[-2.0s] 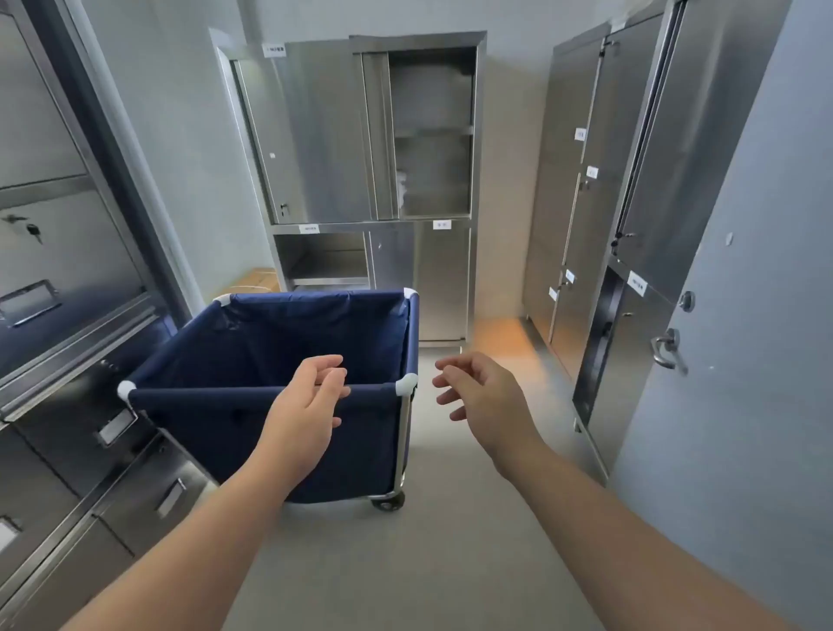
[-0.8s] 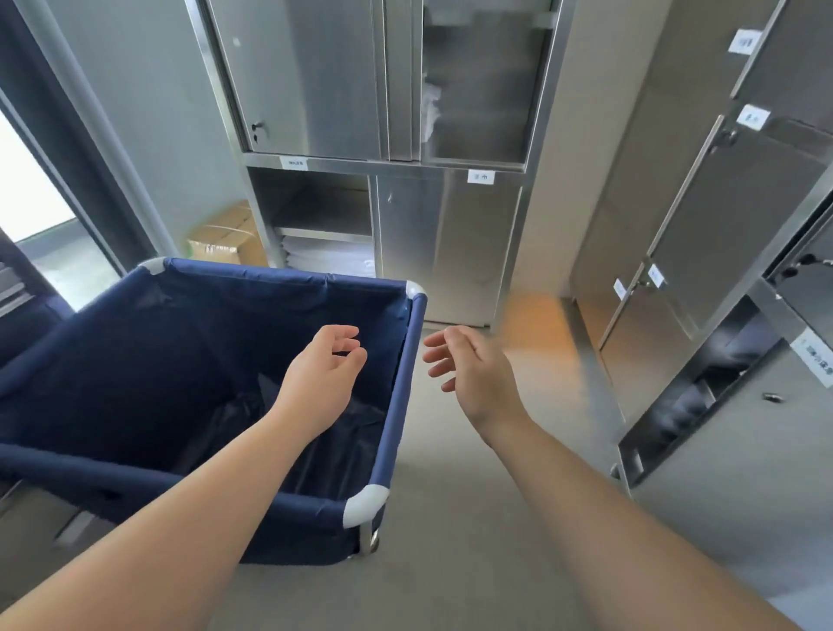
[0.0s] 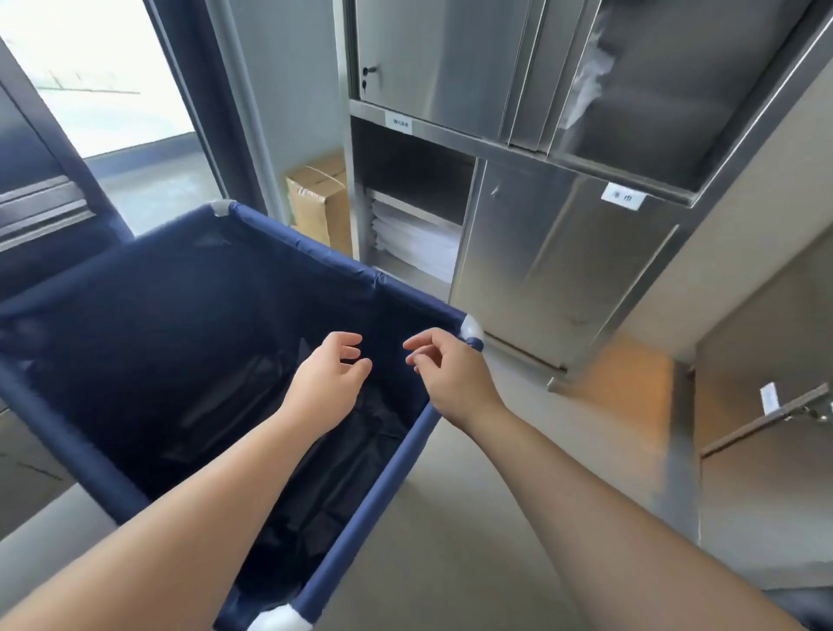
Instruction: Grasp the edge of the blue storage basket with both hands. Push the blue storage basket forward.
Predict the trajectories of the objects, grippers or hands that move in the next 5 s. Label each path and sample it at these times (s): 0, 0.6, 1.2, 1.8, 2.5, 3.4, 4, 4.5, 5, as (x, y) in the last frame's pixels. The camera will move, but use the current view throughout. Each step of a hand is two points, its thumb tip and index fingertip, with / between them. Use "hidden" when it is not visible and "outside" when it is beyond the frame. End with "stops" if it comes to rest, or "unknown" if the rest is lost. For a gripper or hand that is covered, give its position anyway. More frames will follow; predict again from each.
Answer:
blue fabric storage basket cart: (234, 384) (234, 384) (244, 387) (249, 381) (265, 417) (304, 477) (311, 573) (298, 627) outside
left hand: (364, 355)/(358, 334) (338, 370)/(319, 357) (402, 498)/(362, 484) (389, 468)/(363, 492) (454, 493)/(433, 523) (586, 493)/(578, 536) (595, 453)/(587, 488) (570, 434)/(535, 495) (548, 431)/(525, 499)
right hand: (420, 350)/(406, 349) (380, 335)/(363, 317) (439, 389)/(417, 377) (419, 429)/(406, 415) (477, 447)/(474, 427) (573, 444)/(557, 430) (567, 413)/(532, 420) (540, 412)/(497, 423) (518, 415)/(476, 431)

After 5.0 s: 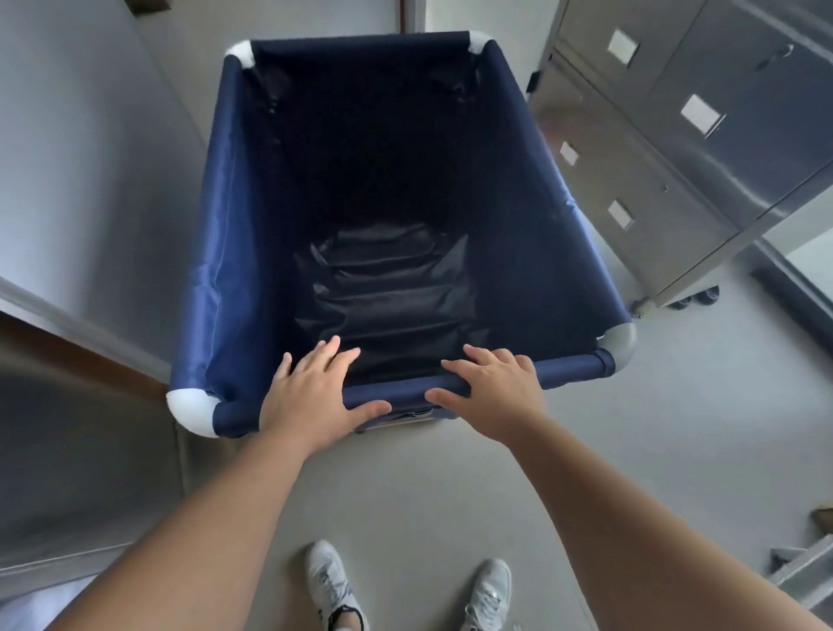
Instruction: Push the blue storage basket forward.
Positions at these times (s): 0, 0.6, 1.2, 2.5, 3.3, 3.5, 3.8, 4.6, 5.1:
blue fabric storage basket cart: (388, 228) (378, 208) (346, 150) (303, 22) outside outside outside outside outside
left hand: (387, 399)/(355, 345) (395, 360)/(355, 326) (381, 282)/(349, 281) (320, 128)/(301, 136) (281, 23)/(272, 50) (276, 14)/(268, 37) outside/(264, 12) outside outside
right hand: (429, 387)/(445, 356) (426, 347)/(437, 304) (409, 269)/(419, 240) (342, 109)/(357, 111) (297, 12)/(320, 28) (294, 0)/(314, 15) outside outside outside

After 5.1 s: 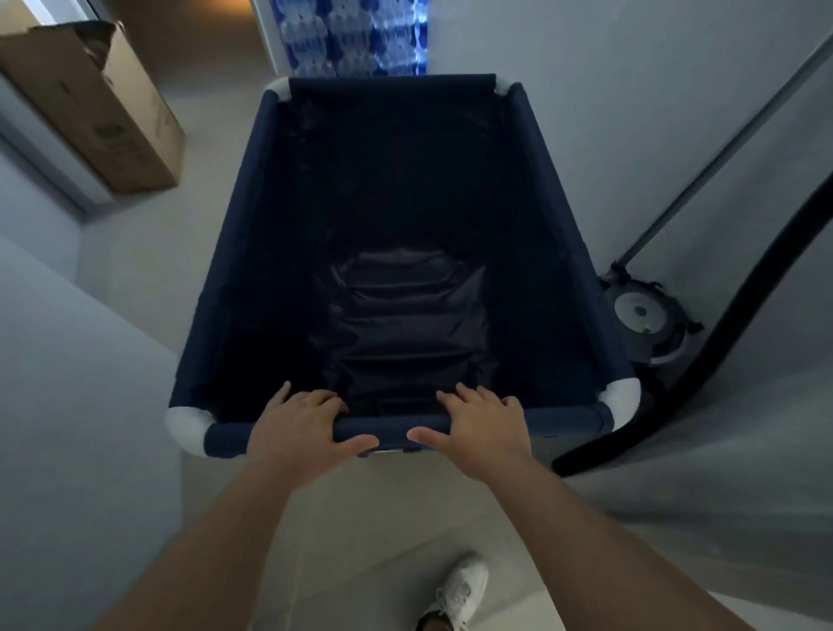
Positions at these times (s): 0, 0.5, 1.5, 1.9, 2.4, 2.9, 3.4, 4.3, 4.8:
blue fabric storage basket cart: (400, 258) (402, 167) (412, 55) (417, 33) (420, 10) outside outside outside outside
left hand: (372, 431)/(345, 412) (376, 295)/(353, 298) (385, 141)/(371, 157) (398, 114)/(382, 130) (407, 85)/(391, 107) (417, 65)/(398, 89) (438, 45)/(415, 74) (478, 31)/(455, 61) (495, 34)/(471, 62)
right hand: (410, 427)/(440, 387) (406, 294)/(432, 284) (407, 139)/(431, 152) (417, 110)/(436, 125) (425, 82)/(445, 102) (433, 59)/(454, 84) (452, 39)/(474, 60) (508, 48)/(509, 48) (521, 49)/(523, 50)

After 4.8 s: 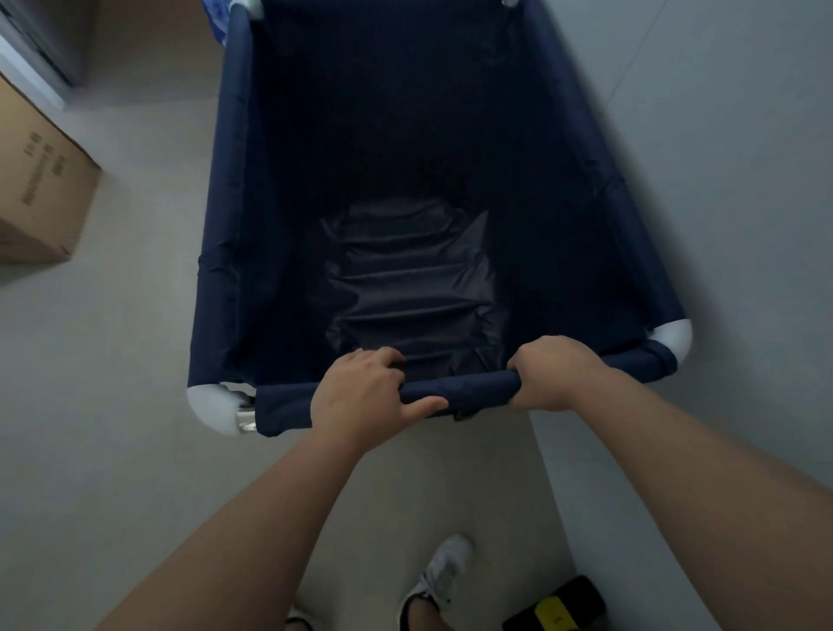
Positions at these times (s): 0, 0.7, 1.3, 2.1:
blue fabric storage basket cart: (410, 199) (404, 184) (399, 181) (398, 188)
left hand: (443, 393)/(398, 390) (419, 338)/(406, 337) (404, 331)/(397, 332) (407, 327)/(399, 324)
right hand: (511, 397)/(517, 389) (459, 333)/(482, 326) (459, 330)/(492, 337) (457, 326)/(489, 338)

